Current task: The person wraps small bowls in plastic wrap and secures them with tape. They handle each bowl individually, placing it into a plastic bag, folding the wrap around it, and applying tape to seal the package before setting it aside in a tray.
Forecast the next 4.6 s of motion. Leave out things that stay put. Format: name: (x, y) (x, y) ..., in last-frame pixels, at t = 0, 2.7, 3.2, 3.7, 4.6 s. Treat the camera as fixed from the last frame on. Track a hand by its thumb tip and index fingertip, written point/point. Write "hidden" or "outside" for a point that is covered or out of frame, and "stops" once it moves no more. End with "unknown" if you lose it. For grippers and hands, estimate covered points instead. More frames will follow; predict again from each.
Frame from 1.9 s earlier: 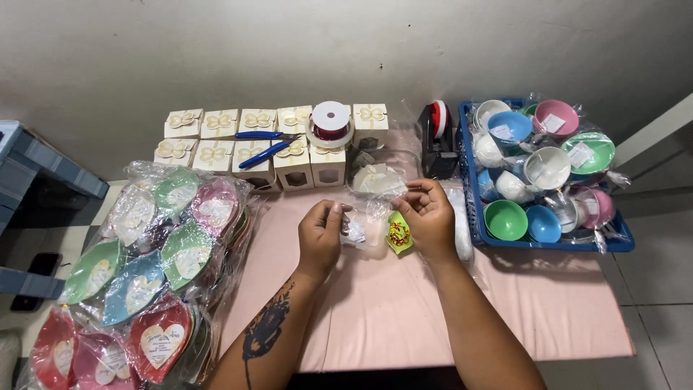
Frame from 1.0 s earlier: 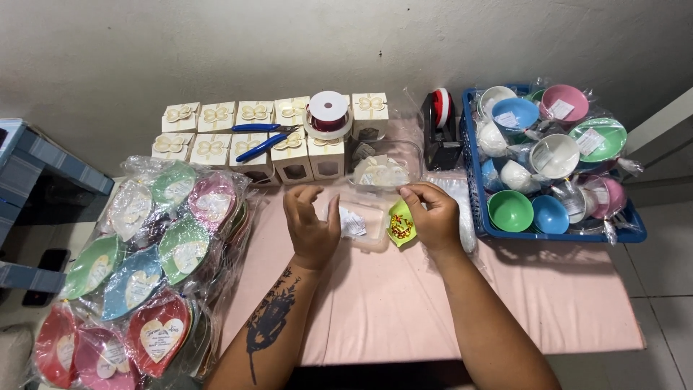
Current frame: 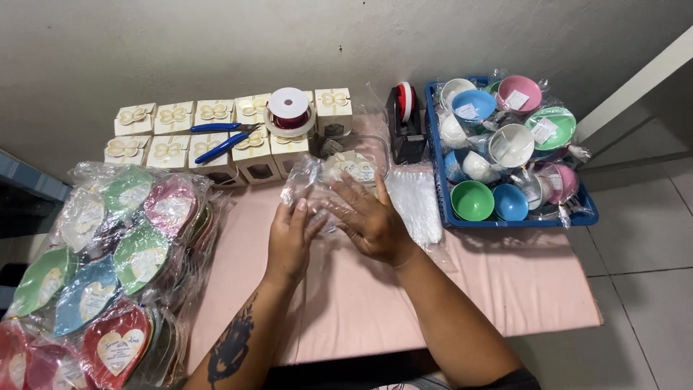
clear plastic bag: (322, 195) (328, 186) (333, 186) (338, 177) (314, 198)
right hand: (335, 225)/(320, 204) (340, 213)/(327, 202) (340, 212)/(329, 200) (342, 212)/(330, 192) (326, 243)/(306, 225)

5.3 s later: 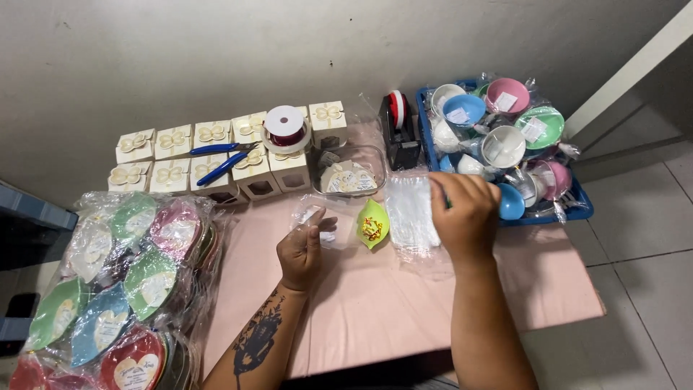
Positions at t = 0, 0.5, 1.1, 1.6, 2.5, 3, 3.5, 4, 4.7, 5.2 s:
small green bowl: (467, 204) (467, 204) (471, 198) (345, 207) (317, 212) (286, 215) (296, 211) (297, 213) (297, 213) (286, 211)
clear plastic bag: (323, 220) (324, 217) (308, 213) (298, 209) (323, 210) (296, 219) (305, 217) (305, 218) (306, 217) (298, 213)
left hand: (312, 228)/(323, 210) (311, 227)/(324, 210) (297, 225)/(311, 211) (280, 218)/(291, 200) (316, 220)/(300, 195) (279, 215)/(283, 204) (286, 212)/(293, 203) (286, 212)/(295, 202) (284, 213)/(293, 202) (272, 214)/(281, 200)
right hand: (432, 181)/(429, 175) (479, 199)/(489, 197) (492, 191)/(498, 195) (367, 195)/(370, 198) (359, 200)/(350, 200) (347, 207)/(342, 191) (330, 230)/(334, 231) (333, 229)/(336, 223) (339, 227)/(340, 221) (356, 199)/(356, 195)

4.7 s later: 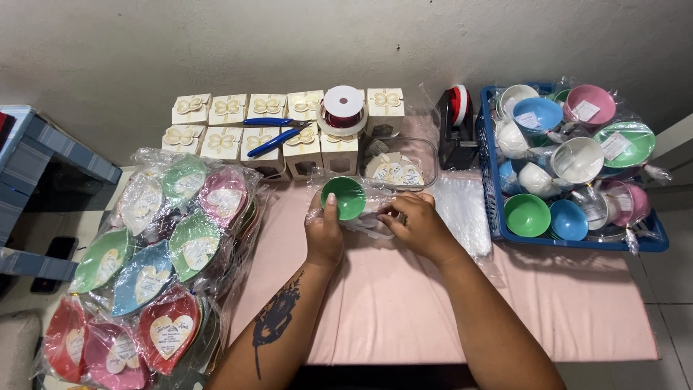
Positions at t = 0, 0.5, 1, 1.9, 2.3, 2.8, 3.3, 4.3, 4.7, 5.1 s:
small green bowl: (343, 198) (333, 195) (351, 201) (367, 196) (372, 204) (381, 206) (371, 215) (349, 211) (360, 227) (361, 231)
clear plastic bag: (350, 204) (342, 198) (353, 203) (371, 196) (374, 202) (381, 204) (379, 210) (360, 211) (370, 216) (370, 222)
small white paper label: hidden (392, 190) (376, 201) (368, 201) (371, 206) (377, 208) (373, 218) hidden hidden hidden
left hand: (329, 196)/(338, 186) (317, 195)/(327, 182) (349, 202)/(340, 187) (351, 205)/(341, 180) (360, 212)/(343, 177) (383, 228)/(362, 182) (383, 232)/(372, 186) (360, 211)/(366, 198) (370, 227)/(374, 227) (367, 228)/(378, 225)
right hand: (380, 219)/(382, 214) (404, 193)/(405, 189) (389, 204)/(391, 193) (397, 201)/(401, 195) (390, 202)/(397, 194) (399, 191)/(399, 197) (392, 198)/(391, 199) (394, 220)/(396, 198) (386, 217)/(392, 212) (380, 230)/(390, 226)

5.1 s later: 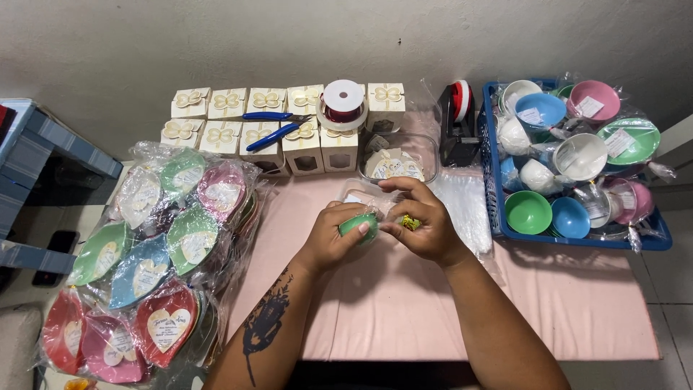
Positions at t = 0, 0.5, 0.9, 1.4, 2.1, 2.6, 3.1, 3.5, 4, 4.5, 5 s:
small green bowl: (358, 227) (362, 222) (360, 217) (356, 207) (361, 209) (360, 221) (360, 218) (358, 215) (347, 218) (354, 224) (358, 218)
clear plastic bag: (368, 219) (375, 218) (369, 214) (368, 211) (367, 211) (365, 220) (364, 218) (363, 215) (352, 218) (358, 223) (363, 216)
left hand: (365, 224)/(376, 222) (382, 233)/(374, 196) (374, 222)/(375, 210) (364, 215)/(363, 206) (376, 217)/(374, 207) (373, 225)/(374, 201) (371, 219)/(372, 194) (368, 219)/(370, 204) (360, 219)/(363, 206) (368, 226)/(370, 211) (374, 221)/(371, 200)
right hand: (378, 227)/(388, 223) (381, 216)/(392, 216) (380, 214)/(376, 213) (390, 227)/(377, 201) (385, 208)/(377, 215) (383, 216)/(375, 225) (374, 214)/(373, 207) (379, 208)/(374, 204) (372, 224)/(361, 217) (375, 220)/(371, 221) (379, 211)/(377, 200)

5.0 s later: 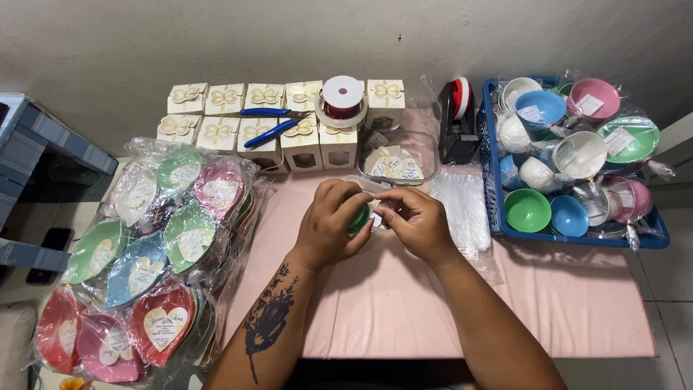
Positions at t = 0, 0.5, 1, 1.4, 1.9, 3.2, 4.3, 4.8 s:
small green bowl: (357, 216) (364, 211) (390, 171) (376, 184) (356, 201) (361, 232) (368, 251) (374, 249)
clear plastic bag: (363, 213) (367, 211) (390, 174) (377, 185) (361, 202) (363, 229) (370, 247) (375, 245)
small white paper label: hidden (358, 214) (367, 195) (374, 181) hidden (359, 233) (362, 254) hidden
left hand: (373, 218)/(371, 198) (381, 224)/(366, 186) (335, 200)/(342, 182) (334, 195)/(359, 211) (348, 195)/(356, 180) (365, 216)/(373, 188) (383, 240)/(387, 235) (385, 229)/(388, 232)
right hand: (378, 208)/(377, 197) (391, 200)/(386, 202) (415, 180)/(412, 181) (405, 188)/(406, 188) (385, 210)/(379, 212) (383, 218)/(383, 219) (381, 221)/(375, 224) (390, 211)/(378, 206)

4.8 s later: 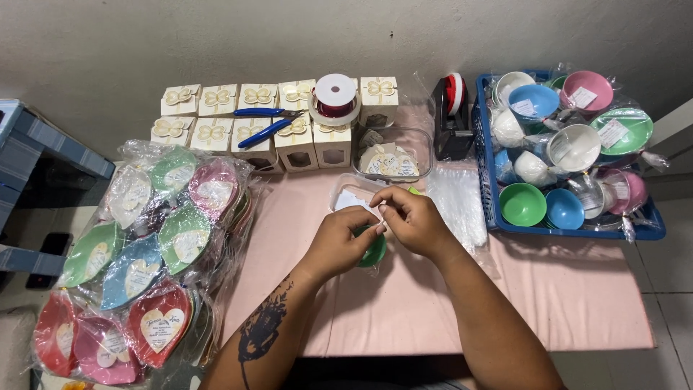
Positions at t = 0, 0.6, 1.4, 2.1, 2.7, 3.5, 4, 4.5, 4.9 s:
left hand: (381, 226)/(384, 229) (372, 212)/(375, 218) stops
right hand: (386, 208)/(373, 204) (412, 193)/(407, 190) (416, 211)/(418, 210) (414, 206)/(417, 204) (388, 207)/(385, 201) (379, 218)/(375, 212) (382, 221)/(380, 206) (384, 212)/(383, 210) (383, 216)/(383, 214)

